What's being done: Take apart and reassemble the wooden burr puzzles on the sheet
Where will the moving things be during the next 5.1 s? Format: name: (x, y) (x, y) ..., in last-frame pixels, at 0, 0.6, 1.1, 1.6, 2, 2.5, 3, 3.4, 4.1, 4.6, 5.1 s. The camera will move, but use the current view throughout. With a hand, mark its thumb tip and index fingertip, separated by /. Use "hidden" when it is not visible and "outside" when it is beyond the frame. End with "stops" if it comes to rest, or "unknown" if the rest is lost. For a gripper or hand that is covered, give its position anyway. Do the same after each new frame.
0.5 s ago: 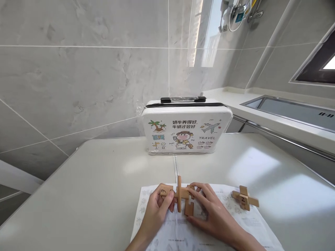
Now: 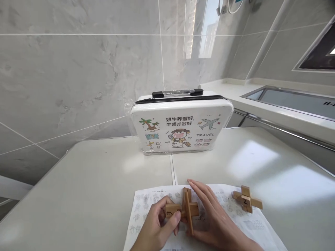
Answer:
dark wooden C-slot slat marked 3: (181, 210) (185, 213) (185, 212) (185, 213) (185, 211) (184, 210) (184, 211) (185, 213) (185, 211) (174, 201) (171, 206)
dark wooden oval-slot slat marked 1: (188, 211) (192, 213) (197, 216) (199, 217) (199, 215) (198, 214) (199, 214) (201, 214) (201, 213) (202, 203) (199, 206)
left hand: (183, 211)/(175, 221) (186, 213)/(179, 225) (184, 211)/(181, 222) (182, 210)/(179, 222) (184, 209)/(178, 220) (182, 207)/(178, 218) (182, 208)/(177, 219) (184, 210)/(179, 219) (183, 209)/(178, 220) (171, 195)/(166, 208) (171, 194)/(171, 196)
right hand: (195, 223)/(189, 185) (197, 230)/(186, 193) (200, 229)/(191, 195) (202, 229)/(194, 198) (202, 230)/(192, 198) (203, 229)/(193, 195) (202, 228)/(194, 194) (207, 232)/(194, 194) (204, 228)/(195, 197) (200, 219)/(196, 186) (196, 224)/(191, 189)

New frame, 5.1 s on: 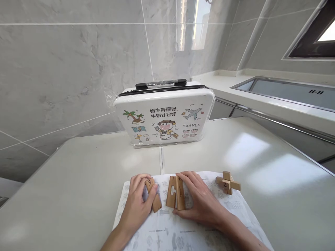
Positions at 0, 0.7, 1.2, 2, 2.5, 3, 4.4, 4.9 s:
dark wooden C-slot slat marked 3: (154, 195) (157, 193) (157, 203) (151, 199) (140, 196) (129, 193) stops
dark wooden C-slot slat marked 2: (171, 192) (171, 192) (165, 197) (155, 192) (142, 193) (139, 188) stops
dark wooden oval-slot slat marked 1: (180, 192) (181, 192) (173, 195) (160, 186) (147, 189) (148, 183) stops
left hand: (155, 184)/(156, 186) (160, 191)/(159, 181) (172, 212)/(171, 181) (162, 194)/(163, 179) (152, 190)/(151, 182) (155, 195)/(163, 187) (173, 216)/(181, 218) (173, 215)/(181, 218)
right hand: (178, 209)/(174, 178) (180, 210)/(174, 175) (171, 212)/(168, 179) (176, 199)/(169, 179) (177, 199)/(170, 181) (177, 196)/(170, 185) (217, 165)/(213, 190) (222, 167)/(220, 187)

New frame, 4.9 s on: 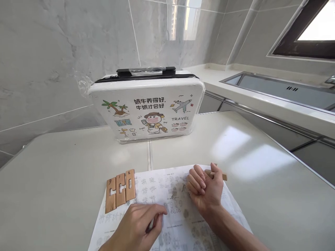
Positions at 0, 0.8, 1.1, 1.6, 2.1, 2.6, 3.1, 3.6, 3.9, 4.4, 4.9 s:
pale wooden bar with narrow notch: (224, 176) (226, 169) (219, 165) (219, 164) (214, 164) (208, 163) (175, 208) (161, 233) (147, 213) (142, 207) (144, 212)
pale wooden key bar with round neck: hidden hidden (216, 166) (215, 165) (213, 166) (208, 167) (181, 194) (166, 216) (156, 196) (153, 197) (160, 201)
pale wooden bar with wide notch: (214, 171) (214, 166) (213, 160) (212, 158) (210, 159) (203, 158) (177, 205) (164, 231) (147, 208) (143, 201) (145, 209)
left hand: (159, 214)/(167, 216) (159, 214)/(167, 216) (159, 214)/(167, 216) (159, 214)/(167, 216) (159, 215)/(167, 217) (159, 215)/(167, 216) (162, 220)/(165, 208) outside/(170, 208) (160, 218)/(157, 191) (158, 213)/(149, 184) (161, 215)/(154, 190)
right hand: (208, 161)/(207, 181) (211, 159)/(211, 171) (213, 157)/(213, 167) (211, 160)/(214, 168) (211, 159)/(213, 168) (201, 159)/(204, 170) (171, 213)/(175, 213) (165, 235)/(165, 224) (161, 213)/(159, 206) (158, 201)/(158, 194) (158, 207)/(162, 207)

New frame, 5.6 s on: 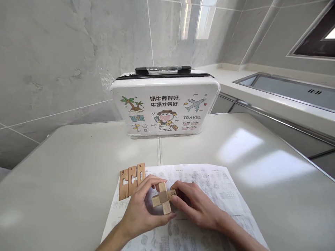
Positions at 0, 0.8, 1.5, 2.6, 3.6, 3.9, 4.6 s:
pale wooden key bar with round neck: (172, 195) (174, 192) (175, 190) (172, 189) (167, 188) (168, 188) (174, 187)
pale wooden bar with wide notch: (157, 201) (159, 199) (161, 193) (159, 194) (154, 196) (158, 192) (173, 183)
left hand: (173, 213)/(166, 185) (171, 205)/(170, 184) (174, 213)/(174, 184) (174, 213)/(170, 183) (170, 221)/(168, 180) (172, 217)/(168, 180) (175, 209)/(169, 179)
right hand: (171, 198)/(176, 204) (171, 191)/(183, 201) (172, 188)/(185, 200) (176, 186)/(181, 197) (172, 191)/(167, 189) (177, 182)/(170, 181) (174, 192)/(170, 186)

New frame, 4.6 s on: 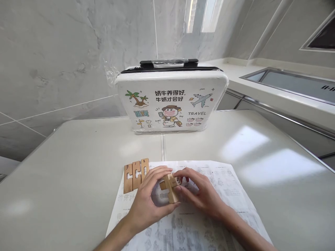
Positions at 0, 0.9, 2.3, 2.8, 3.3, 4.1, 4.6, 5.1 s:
dark wooden C-slot slat marked 3: (128, 178) (128, 178) (128, 178) (128, 178) (128, 178) (128, 178) (121, 179) (120, 173)
dark wooden C-slot slat marked 2: (136, 175) (136, 175) (136, 175) (136, 175) (136, 175) (136, 175) (130, 167) (129, 172)
pale wooden bar with narrow notch: (172, 190) (164, 189) (171, 200) (168, 186) (160, 178) (158, 181) (149, 183) (144, 177)
pale wooden key bar with round neck: (177, 181) (174, 182) (178, 167) (178, 167) (174, 171) (165, 178) (155, 177) (156, 173)
pale wooden bar with wide notch: (163, 185) (163, 185) (163, 185) (163, 185) (163, 185) (162, 179) (152, 179) (149, 176)
left hand: (179, 202)/(173, 173) (168, 200)/(171, 178) (182, 219)/(172, 179) (175, 195)/(169, 172) (168, 183)/(157, 167) (166, 184)/(166, 167) (158, 179)/(162, 165) (162, 188)/(155, 157)
right hand: (178, 186)/(174, 180) (179, 186)/(173, 182) (185, 169)/(183, 167) (184, 170)/(183, 168) (182, 176)/(183, 176) (176, 191)/(164, 179) (179, 186)/(167, 176) (179, 187)/(168, 181)

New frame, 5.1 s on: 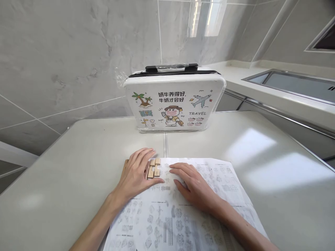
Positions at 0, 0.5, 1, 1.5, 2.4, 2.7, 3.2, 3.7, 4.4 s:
dark wooden C-slot slat marked 3: (126, 165) (124, 173) (124, 173) (124, 173) (126, 173) (125, 174) (125, 172) (125, 170) (132, 172)
left hand: (163, 180)/(157, 152) (126, 152)/(128, 149) (127, 155)/(128, 151) (126, 156)/(127, 151) (138, 179)/(138, 154) (137, 176)/(137, 155) (137, 172)/(135, 154) (137, 171)/(132, 151) (149, 176)/(140, 150)
right hand: (178, 180)/(168, 174) (178, 180)/(168, 175) (176, 179)/(168, 177) (175, 179)/(167, 177) (176, 179)/(167, 177) (175, 180)/(166, 178) (175, 179)/(167, 178) (174, 179)/(167, 179) (169, 180)/(164, 179)

